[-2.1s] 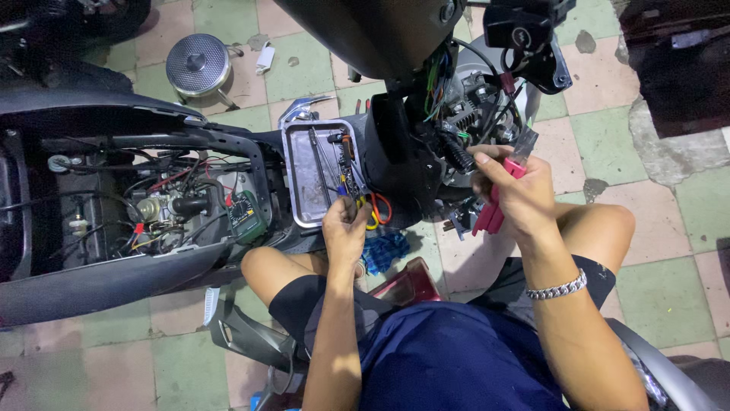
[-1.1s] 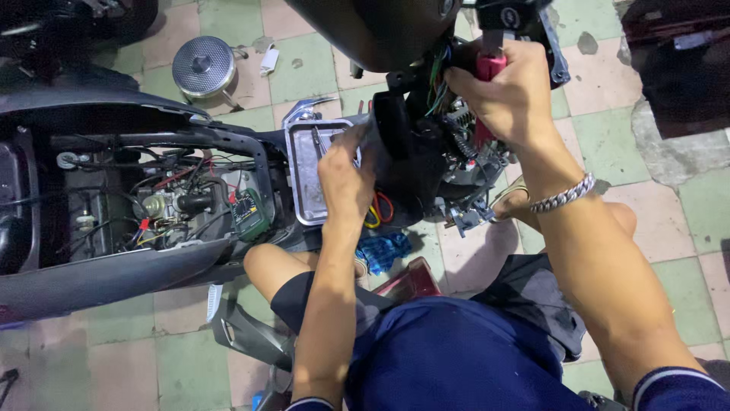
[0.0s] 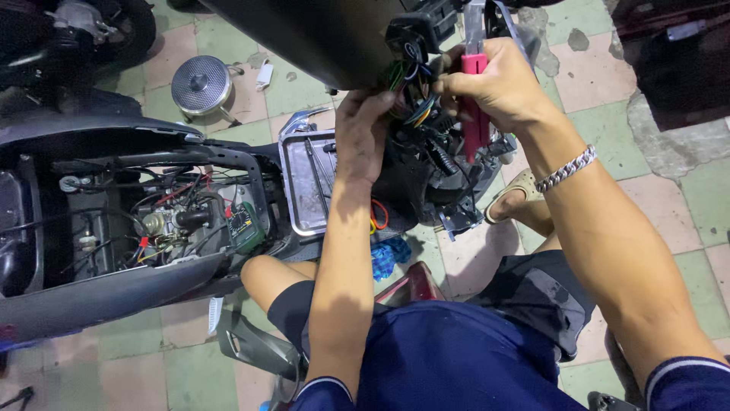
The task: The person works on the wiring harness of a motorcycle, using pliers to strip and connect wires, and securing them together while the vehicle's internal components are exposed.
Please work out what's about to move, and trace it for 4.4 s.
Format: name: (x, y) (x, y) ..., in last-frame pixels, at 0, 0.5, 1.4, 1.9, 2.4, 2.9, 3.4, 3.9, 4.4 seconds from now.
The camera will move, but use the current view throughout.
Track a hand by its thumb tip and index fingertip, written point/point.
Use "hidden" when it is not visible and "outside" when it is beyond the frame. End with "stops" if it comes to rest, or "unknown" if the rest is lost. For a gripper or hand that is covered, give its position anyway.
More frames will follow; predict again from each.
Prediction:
red utility knife: (474, 71) (483, 72) (477, 64) (487, 58) (484, 67) (483, 63) (442, 171) (517, 132) (471, 70)
multicolored wiring harness with black sleeve: (415, 96) (419, 96) (413, 92) (417, 90) (423, 92) (419, 90) (410, 78) (411, 78) (408, 95)
left hand: (388, 97)/(385, 82) (393, 121)/(392, 85) (405, 90)/(405, 76) (392, 89)/(391, 75) (410, 91)/(400, 73) (398, 94)/(390, 85) (413, 99)/(406, 84) (418, 126)/(408, 108) (363, 147)/(356, 156)
right hand: (439, 84)/(440, 76) (447, 83)/(448, 77) (429, 74)/(439, 64) (440, 69)/(445, 65) (440, 72)/(450, 78) (442, 63)/(448, 64) (419, 176)/(442, 171) (474, 126)/(482, 113) (421, 75)/(437, 46)

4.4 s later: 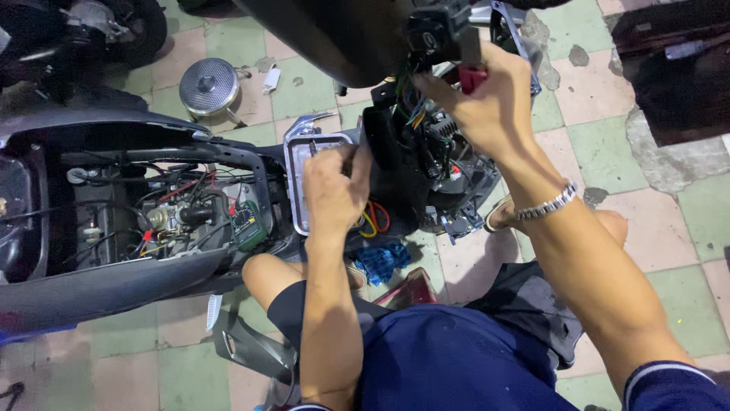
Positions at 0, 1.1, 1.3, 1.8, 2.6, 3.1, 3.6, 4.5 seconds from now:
red utility knife: (472, 79) (467, 54) (472, 56) (473, 60) (466, 83) (472, 86) (473, 102) (468, 64)
multicolored wiring harness with black sleeve: (411, 100) (421, 96) (412, 96) (420, 97) (414, 97) (411, 86) (409, 91) (415, 93)
left hand: (365, 150)/(358, 159) (404, 86)/(391, 74) (384, 77)/(374, 72) (406, 101)/(392, 90) (394, 107)/(385, 96) (428, 112)/(416, 110) (429, 125)/(420, 123) (423, 99)/(405, 85)
right hand: (424, 82)/(440, 54) (425, 63)/(435, 54) (431, 64)/(441, 60) (436, 70)/(441, 70) (431, 98)/(444, 95) (430, 96)/(437, 97) (426, 108)/(442, 104) (417, 64)/(432, 48)

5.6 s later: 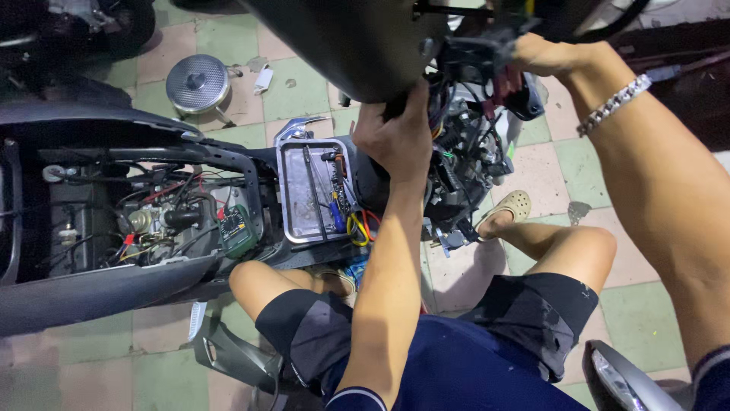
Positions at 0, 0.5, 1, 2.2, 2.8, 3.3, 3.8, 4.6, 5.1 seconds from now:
red utility knife: (502, 82) (500, 98) (504, 76) (488, 161) (513, 187) (479, 63) (453, 37) (455, 39) (447, 23)
multicolored wiring harness with black sleeve: (438, 105) (443, 90) (436, 103) (416, 75) (416, 75) (393, 89) (374, 113) (377, 115) (380, 106)
left hand: (419, 80)/(405, 83) (439, 109)/(427, 100) (457, 105)/(428, 78) (440, 299)/(423, 308) (482, 267)/(472, 271) (462, 94)/(431, 95) (398, 84)/(382, 82) (390, 97)/(381, 102) (404, 82)/(385, 85)
right hand: (490, 62)/(494, 82) (484, 66)/(480, 65) (467, 81)/(468, 82) (471, 143)/(458, 148) (489, 189)/(478, 190) (461, 60)/(436, 39) (446, 58)/(422, 47) (439, 49)/(434, 54) (426, 27)/(417, 33)

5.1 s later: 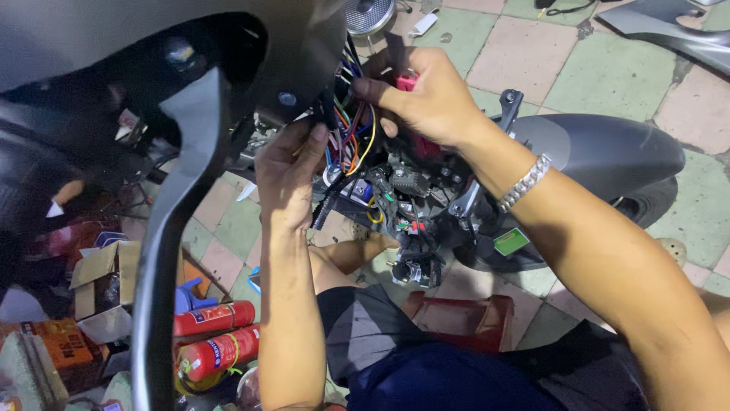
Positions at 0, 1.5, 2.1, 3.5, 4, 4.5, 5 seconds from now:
red utility knife: (407, 88) (405, 122) (390, 72) (383, 33) (395, 38) (388, 33) (393, 54)
multicolored wiring harness with black sleeve: (351, 131) (345, 138) (342, 118) (325, 119) (355, 115) (355, 120) (358, 121)
left hand: (321, 131)/(325, 122) (327, 138)/(308, 136) (358, 156)/(361, 122) (401, 137)/(394, 99) (400, 141)/(393, 104) (361, 132)/(358, 123) (364, 137)/(361, 125)
right hand: (361, 89)/(360, 89) (367, 132)/(378, 145) (348, 89)/(357, 34) (337, 43)/(345, 30) (349, 43)/(346, 38) (348, 43)/(338, 35) (355, 73)/(350, 65)

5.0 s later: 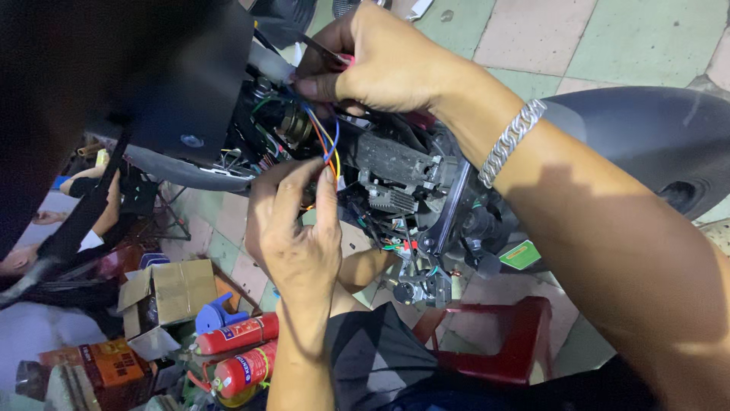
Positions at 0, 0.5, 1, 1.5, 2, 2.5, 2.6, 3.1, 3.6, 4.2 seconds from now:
red utility knife: (347, 62) (330, 59) (294, 37) (296, 52) (311, 113) (330, 192) (349, 206) (340, 264) (386, 303) (371, 332)
multicolored wiring harness with black sleeve: (326, 143) (314, 130) (311, 136) (314, 142) (324, 157) (290, 194) (292, 199) (311, 197) (310, 262) (291, 271)
left hand: (323, 174)/(314, 162) (326, 138)/(288, 92) (331, 146)/(294, 111) (328, 161)/(299, 133) (304, 212)/(290, 192) (286, 196)/(280, 179) (287, 197)/(289, 184) (297, 215)/(303, 192) (309, 229)/(294, 213) (287, 243)/(286, 216)
right hand: (303, 94)/(298, 84) (296, 83)/(287, 62) (249, 64)/(265, 65) (249, 81)/(269, 81) (285, 69)/(313, 57) (281, 192)/(289, 188) (291, 206)/(297, 200) (292, 255)/(302, 240) (312, 227)/(319, 215) (293, 258)/(295, 228)

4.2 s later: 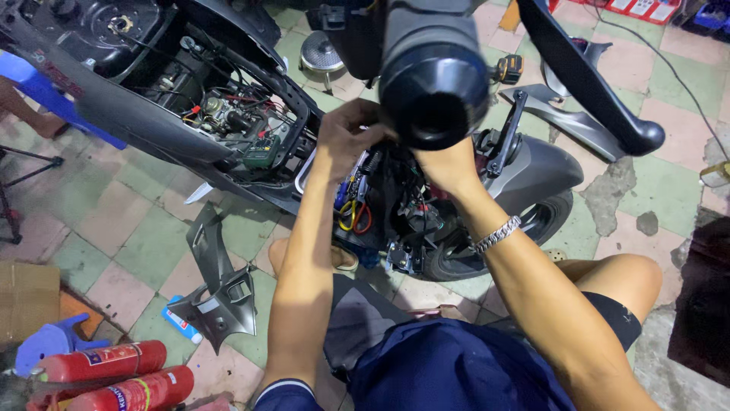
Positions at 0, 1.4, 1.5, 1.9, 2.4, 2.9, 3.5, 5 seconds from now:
red utility knife: (438, 192) (443, 160) (445, 147) (450, 154) (439, 184) (434, 197) (446, 186) (433, 189)
multicolored wiring harness with black sleeve: (374, 154) (434, 114) (438, 118) (430, 127) (441, 134) (443, 136) (447, 133) (432, 130)
left hand: (388, 127)/(387, 112) (414, 135)/(424, 119) (417, 134)/(426, 115) (409, 154)/(406, 138) (406, 176)/(412, 171) (398, 170)/(409, 172) (413, 157)/(420, 165) (390, 172)/(392, 152)
right hand: (399, 132)/(410, 111) (433, 130)/(436, 133) (425, 131)/(430, 130) (426, 141)/(434, 140) (409, 171)/(420, 175) (426, 173)/(425, 177) (426, 174)/(427, 178) (417, 171)/(418, 175)

